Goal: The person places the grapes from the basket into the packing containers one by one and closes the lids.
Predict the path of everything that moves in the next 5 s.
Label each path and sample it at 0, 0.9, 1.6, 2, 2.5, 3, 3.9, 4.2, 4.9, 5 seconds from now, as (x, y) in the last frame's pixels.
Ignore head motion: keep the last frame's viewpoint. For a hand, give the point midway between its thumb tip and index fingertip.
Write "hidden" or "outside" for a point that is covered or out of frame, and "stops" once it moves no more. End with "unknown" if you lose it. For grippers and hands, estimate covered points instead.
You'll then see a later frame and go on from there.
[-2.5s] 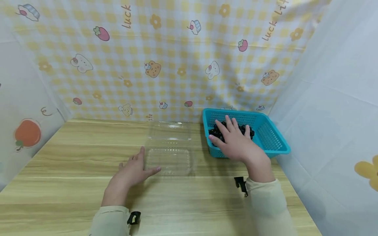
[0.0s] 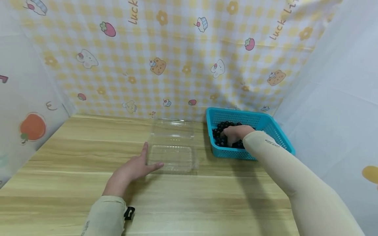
small dark blue grape bunch: (229, 142) (229, 142) (230, 142) (230, 141) (231, 140) (232, 137) (234, 130) (234, 125) (226, 122) (224, 121)
right hand: (223, 142) (223, 142) (224, 141) (226, 139) (229, 136) (232, 131) (235, 121) (235, 116) (225, 112) (222, 112)

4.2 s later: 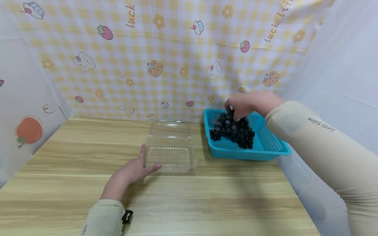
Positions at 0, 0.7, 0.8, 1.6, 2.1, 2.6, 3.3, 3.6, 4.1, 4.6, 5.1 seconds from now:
small dark blue grape bunch: (230, 126) (222, 122) (220, 122) (201, 132) (191, 132) (188, 134) (174, 140) (169, 144) (162, 146) (164, 149) (164, 150)
right hand: (232, 117) (221, 113) (219, 113) (199, 122) (189, 123) (186, 127) (169, 135) (165, 138) (159, 143) (159, 151) (160, 149)

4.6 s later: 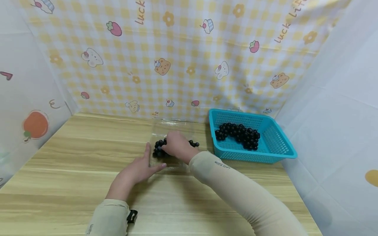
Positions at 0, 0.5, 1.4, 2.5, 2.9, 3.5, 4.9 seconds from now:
right hand: (164, 150) (165, 148) (169, 140) (182, 136) (183, 144) (177, 146) (174, 152)

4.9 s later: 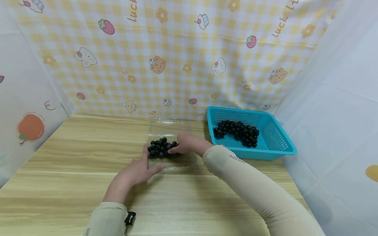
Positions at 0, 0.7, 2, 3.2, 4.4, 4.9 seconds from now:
large glossy black grape bunch: (238, 130) (238, 130) (238, 130) (237, 132) (238, 140) (237, 141)
right hand: (172, 151) (165, 146) (213, 113) (228, 120) (231, 140) (230, 140)

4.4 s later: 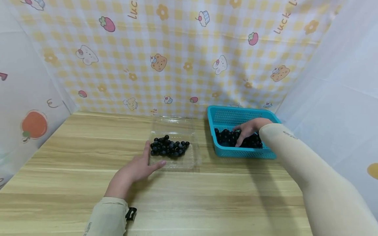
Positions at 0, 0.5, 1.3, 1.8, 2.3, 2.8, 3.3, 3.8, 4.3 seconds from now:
large glossy black grape bunch: (239, 138) (238, 139) (240, 131) (240, 124) (231, 121) (212, 125) (199, 129) (190, 132) (179, 141)
right hand: (232, 138) (231, 139) (231, 126) (232, 119) (222, 114) (202, 119) (190, 129) (180, 132) (169, 140)

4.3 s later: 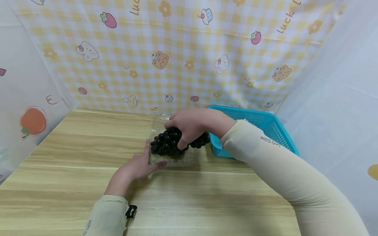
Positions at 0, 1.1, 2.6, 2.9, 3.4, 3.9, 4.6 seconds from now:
large glossy black grape bunch: (180, 140) (174, 147) (176, 148) (177, 148) (176, 147) (177, 150) (177, 150)
right hand: (170, 139) (168, 153) (168, 156) (168, 158) (170, 157) (172, 134) (173, 138)

